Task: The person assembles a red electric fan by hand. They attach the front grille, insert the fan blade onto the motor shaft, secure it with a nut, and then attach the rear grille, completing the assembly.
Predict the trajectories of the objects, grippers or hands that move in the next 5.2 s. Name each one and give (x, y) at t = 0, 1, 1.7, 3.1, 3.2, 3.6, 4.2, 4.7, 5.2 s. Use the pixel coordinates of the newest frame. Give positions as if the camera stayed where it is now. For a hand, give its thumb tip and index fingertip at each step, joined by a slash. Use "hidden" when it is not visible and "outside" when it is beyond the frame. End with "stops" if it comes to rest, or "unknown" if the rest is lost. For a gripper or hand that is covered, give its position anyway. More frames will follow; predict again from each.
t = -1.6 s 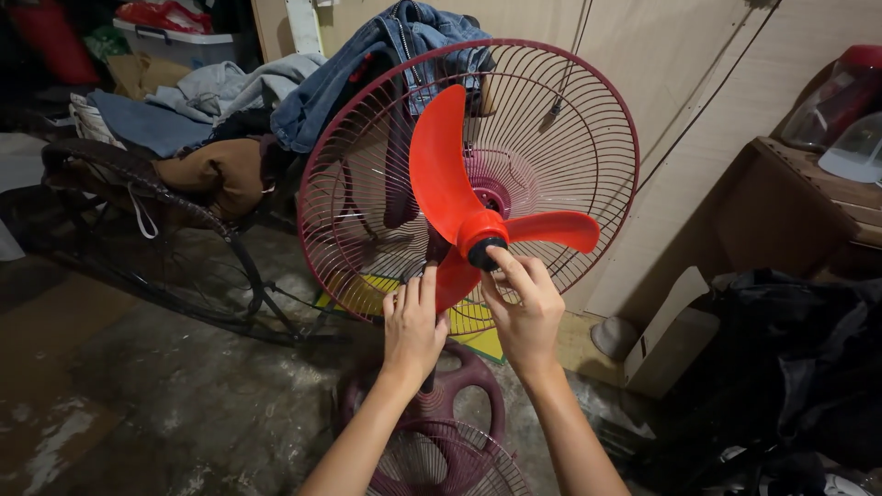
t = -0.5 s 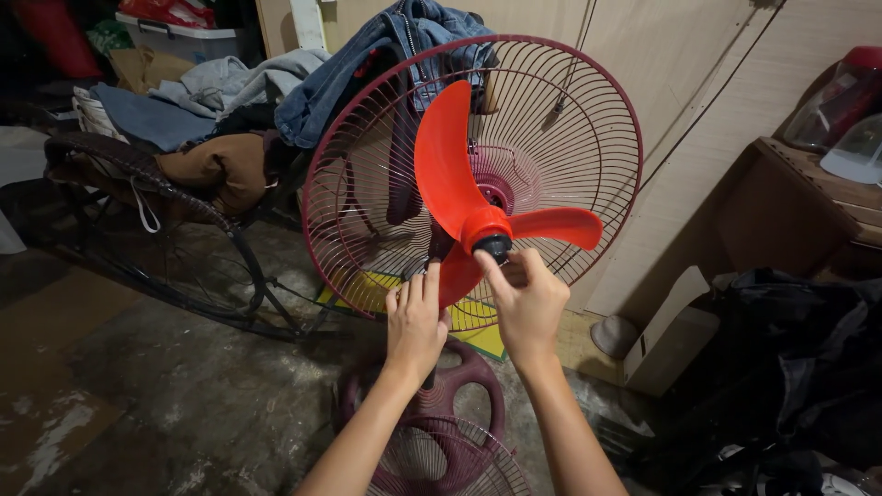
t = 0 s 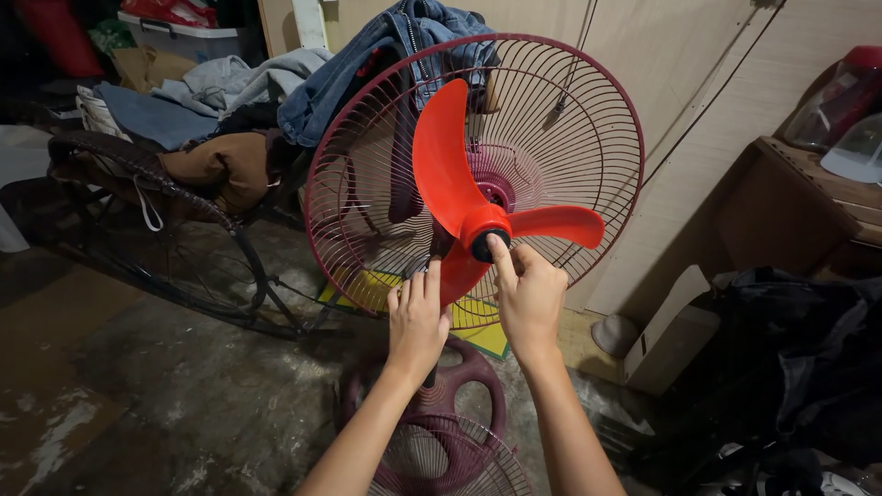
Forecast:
right hand: (491, 240)/(495, 267) (481, 251)/(504, 257) (478, 257)/(504, 250) (484, 255)/(514, 237) (483, 253)/(511, 244) (489, 270)/(484, 241) (480, 269)/(492, 245) (495, 248)/(504, 253) (488, 275)/(477, 247)

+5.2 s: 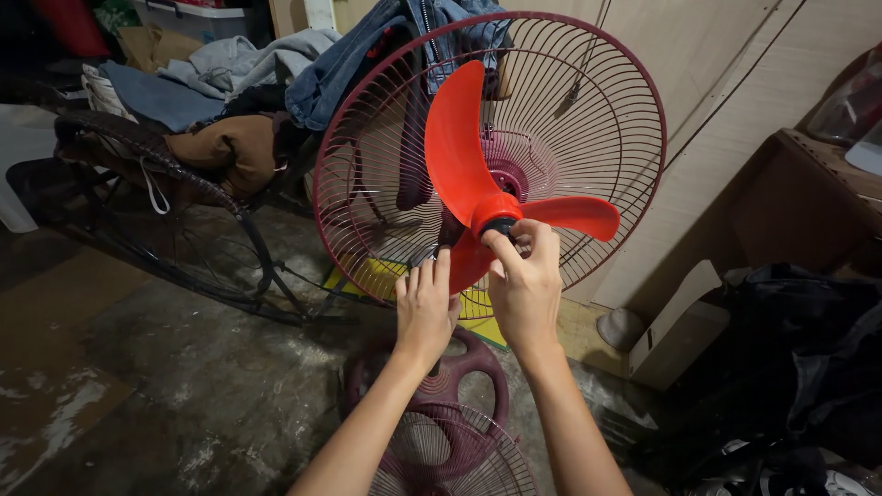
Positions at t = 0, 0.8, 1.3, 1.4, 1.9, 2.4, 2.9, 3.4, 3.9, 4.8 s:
right hand: (500, 261)/(490, 232) (496, 265)/(484, 238) (502, 231)/(511, 237) (495, 236)/(512, 234) (490, 249)/(507, 220) (493, 259)/(484, 243) (490, 240)/(516, 237) (494, 265)/(486, 236) (492, 238)/(514, 233) (500, 236)/(510, 243)

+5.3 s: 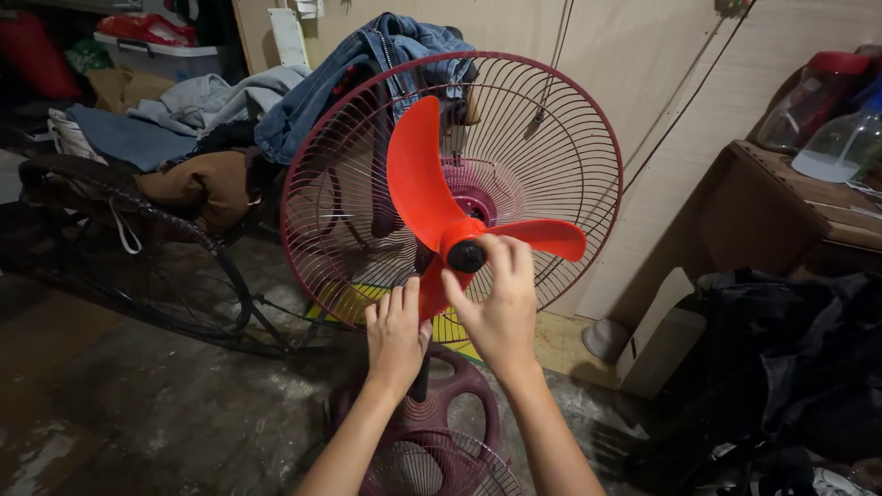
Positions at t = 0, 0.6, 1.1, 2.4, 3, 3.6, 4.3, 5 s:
black fan blade nut: (466, 255) (463, 253) (467, 255) (460, 255) (437, 303) hidden hidden (493, 299)
front fan grille with red logo cap: (433, 468) (433, 468) (433, 468) (433, 468) (433, 468) (433, 468) outside outside
left hand: (425, 320)/(415, 276) (426, 321)/(414, 277) (426, 320)/(414, 275) (426, 321)/(414, 274) (424, 323)/(407, 270) outside outside (296, 387)/(300, 489)
right hand: (452, 275)/(480, 241) (472, 278)/(459, 249) (458, 259)/(479, 262) (453, 269)/(468, 264) (446, 278)/(471, 277) outside outside (772, 400)/(746, 402)

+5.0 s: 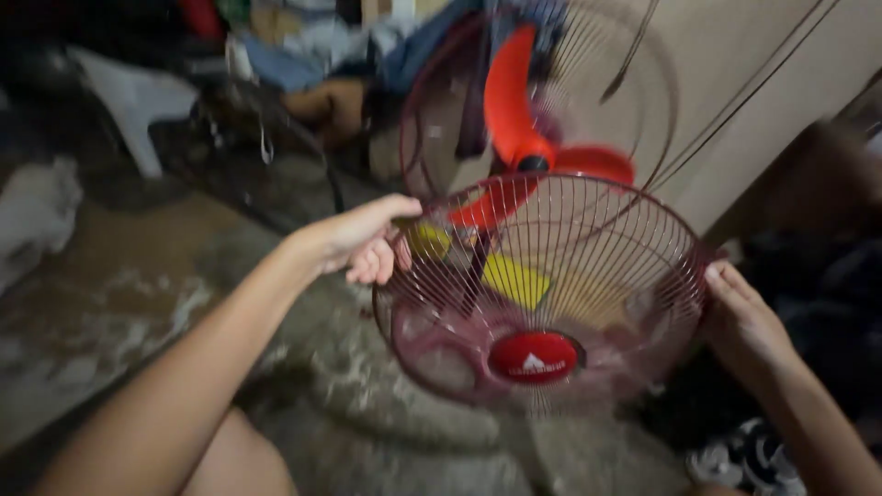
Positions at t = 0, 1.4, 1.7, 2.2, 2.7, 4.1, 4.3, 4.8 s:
front fan grille with red logo cap: (537, 310) (532, 153) (533, 148) (531, 149) (529, 151) (526, 142) stops
left hand: (406, 202)/(399, 265) (381, 173)/(387, 171) (384, 165)/(388, 162) (384, 163)/(389, 162) (385, 166)/(389, 166) (456, 169)/(387, 154) stops
right hand: (713, 271)/(695, 273) (686, 149)/(674, 155) (680, 148)/(666, 151) (671, 153)/(661, 156) (670, 152)/(659, 156) (662, 143)/(658, 138) (660, 137)/(661, 127) (658, 133)/(657, 119)

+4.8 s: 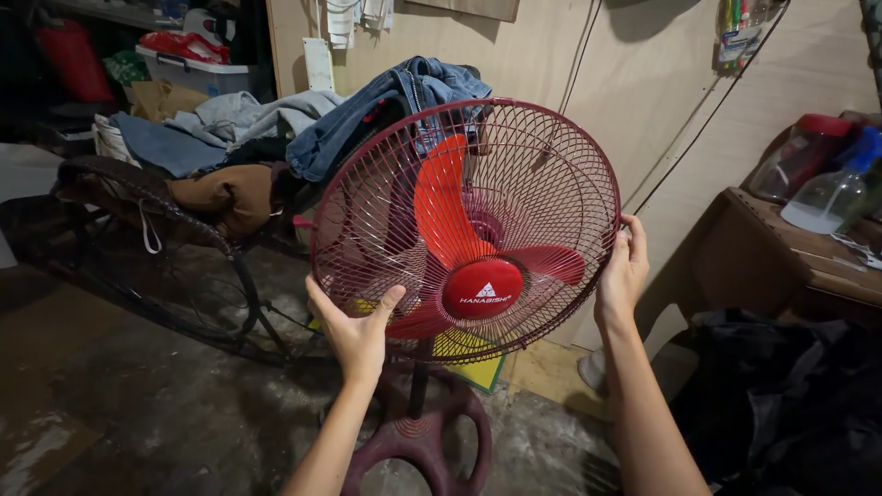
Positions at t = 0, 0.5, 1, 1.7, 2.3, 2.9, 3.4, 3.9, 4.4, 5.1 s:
left hand: (398, 290)/(308, 276) (394, 292)/(313, 262) (349, 232)/(314, 224) (308, 224)/(319, 209) (302, 226)/(324, 214) (312, 292)/(321, 279) (306, 301)/(332, 284) (344, 332)/(375, 304) (359, 319)/(400, 308) (275, 306)/(330, 297)
right hand: (622, 232)/(618, 216) (637, 308)/(625, 296) (530, 349)/(520, 331) (530, 343)/(521, 333) (530, 343)/(526, 326) (544, 331)/(535, 318) (547, 332)/(537, 318) (547, 332)/(536, 318) (543, 330)/(534, 319) (586, 314)/(565, 317)

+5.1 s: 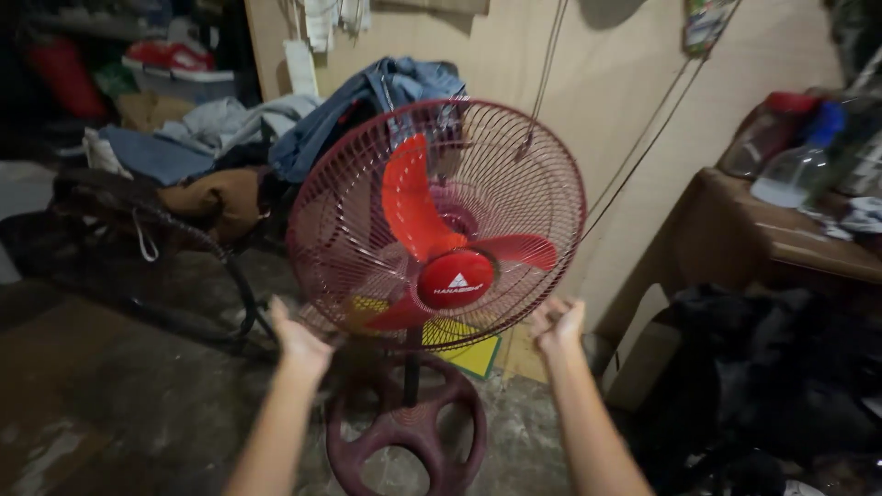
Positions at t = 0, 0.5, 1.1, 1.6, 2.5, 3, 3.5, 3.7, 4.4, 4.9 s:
left hand: (274, 297)/(326, 288) (277, 193)/(284, 209) (302, 182)/(303, 219) (299, 174)/(298, 192) (299, 184)/(303, 221) (289, 196)/(291, 222) (280, 198)/(285, 211) (262, 246)/(280, 257) (338, 305)/(377, 303) (339, 310)/(364, 313)
right hand: (571, 299)/(551, 301) (598, 193)/(582, 199) (600, 190)/(590, 211) (596, 194)/(581, 203) (594, 190)/(575, 195) (604, 192)/(590, 206) (589, 276)/(572, 291) (535, 317)/(518, 319) (533, 303)/(503, 290) (523, 312)/(500, 303)

